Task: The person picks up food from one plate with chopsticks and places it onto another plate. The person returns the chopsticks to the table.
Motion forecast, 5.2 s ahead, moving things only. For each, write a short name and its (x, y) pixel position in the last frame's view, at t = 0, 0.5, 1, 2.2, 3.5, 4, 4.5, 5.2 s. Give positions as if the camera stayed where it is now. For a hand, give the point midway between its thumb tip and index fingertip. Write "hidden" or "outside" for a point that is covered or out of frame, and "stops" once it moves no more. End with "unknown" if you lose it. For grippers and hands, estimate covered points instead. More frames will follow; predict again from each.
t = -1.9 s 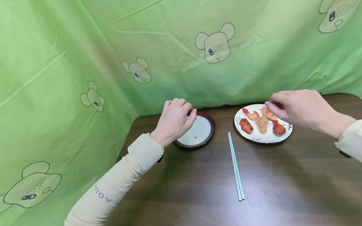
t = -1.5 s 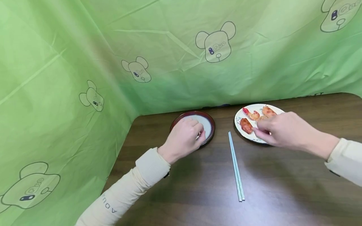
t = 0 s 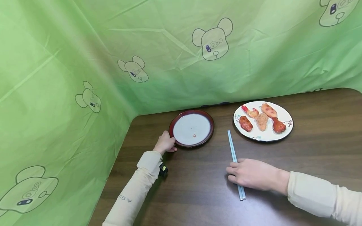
pair of light blue chopsticks: (236, 164) (240, 166) (239, 166) (236, 138) (239, 140) (240, 140) (247, 133) (278, 103)
right hand: (241, 180) (239, 180) (240, 181) (240, 135) (237, 144) (239, 145) (241, 140) (267, 108)

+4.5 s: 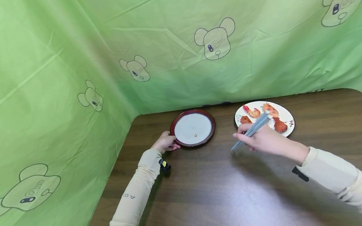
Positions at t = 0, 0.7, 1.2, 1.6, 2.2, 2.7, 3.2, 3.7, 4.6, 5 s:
pair of light blue chopsticks: (249, 132) (280, 103) (274, 103) (272, 104) (270, 103) (269, 104) (269, 104) (268, 103) (243, 112) (229, 119)
shrimp with red tail: (253, 112) (253, 112) (253, 112) (253, 112) (252, 112) (251, 113) (251, 112) (245, 108) (219, 116) (208, 123)
right hand: (243, 139) (269, 108) (266, 105) (263, 105) (263, 105) (263, 108) (261, 104) (256, 103) (233, 117) (219, 122)

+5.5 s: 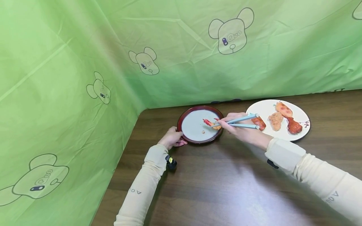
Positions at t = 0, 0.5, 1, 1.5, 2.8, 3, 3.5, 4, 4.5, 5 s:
pair of light blue chopsticks: (234, 122) (231, 124) (231, 124) (231, 123) (311, 101) (322, 98) (324, 102) (316, 105) (300, 108) (300, 109)
pale breaded chicken drumstick: (275, 121) (275, 121) (275, 121) (275, 121) (275, 121) (275, 121) (275, 121) (274, 119) (268, 118) (266, 117)
right hand: (224, 125) (222, 124) (222, 126) (222, 125) (292, 106) (303, 106) (307, 106) (300, 108) (290, 113) (289, 115)

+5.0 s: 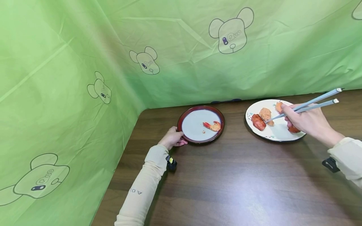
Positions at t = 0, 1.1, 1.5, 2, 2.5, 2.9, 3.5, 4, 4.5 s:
pair of light blue chopsticks: (300, 108) (304, 106) (291, 107) (263, 112) (238, 120) (228, 123) (221, 124) stops
pale breaded chicken drumstick: (266, 116) (261, 107) (248, 109) (225, 116) (208, 124) (200, 127) (197, 129) stops
right hand: (289, 113) (285, 108) (273, 109) (248, 115) (227, 122) (217, 126) (212, 127) stops

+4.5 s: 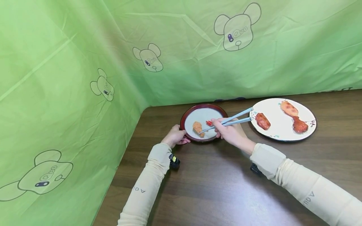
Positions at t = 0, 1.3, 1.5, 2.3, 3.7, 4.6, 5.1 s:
pair of light blue chopsticks: (226, 122) (234, 121) (240, 118) (334, 111) (329, 109) (320, 117) (324, 118)
dark red chicken drumstick: (300, 125) (300, 125) (300, 125) (300, 125) (300, 126) (286, 124) (283, 121)
right hand: (216, 125) (221, 121) (228, 118) (318, 109) (317, 113) (307, 118) (309, 118)

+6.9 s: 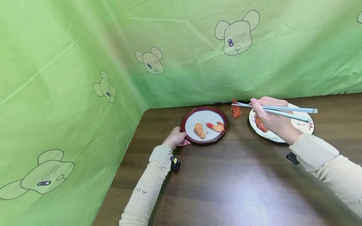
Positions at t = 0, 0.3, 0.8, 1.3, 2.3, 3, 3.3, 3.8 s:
pair of light blue chopsticks: (271, 110) (255, 111) (243, 114) (232, 115) (217, 118) (213, 118) (213, 117) (231, 111)
dark red chicken drumstick: (236, 110) (224, 111) (216, 113) (213, 115) (207, 118) stops
right hand: (261, 109) (244, 109) (233, 113) (224, 113) (211, 116) (207, 117) (206, 117) (220, 110)

